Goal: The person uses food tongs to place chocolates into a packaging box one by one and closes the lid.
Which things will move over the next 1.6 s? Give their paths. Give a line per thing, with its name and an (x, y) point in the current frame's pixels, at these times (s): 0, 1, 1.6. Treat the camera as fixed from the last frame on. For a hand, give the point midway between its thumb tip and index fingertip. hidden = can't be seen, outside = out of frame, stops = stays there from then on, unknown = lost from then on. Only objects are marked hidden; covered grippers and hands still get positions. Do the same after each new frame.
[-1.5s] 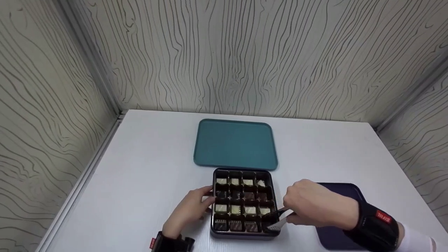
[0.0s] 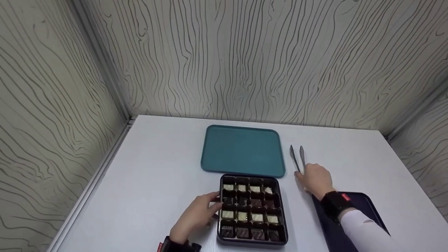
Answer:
left hand: (228, 203) (226, 201) (230, 190)
right hand: (306, 183) (383, 222) (393, 217)

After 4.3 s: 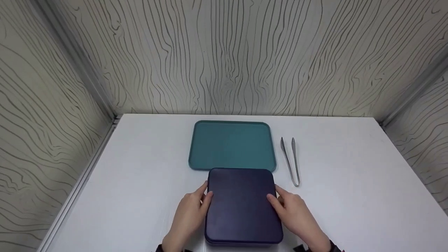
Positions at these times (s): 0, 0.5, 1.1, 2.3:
right hand: (274, 195) (271, 200) (272, 200) (263, 188)

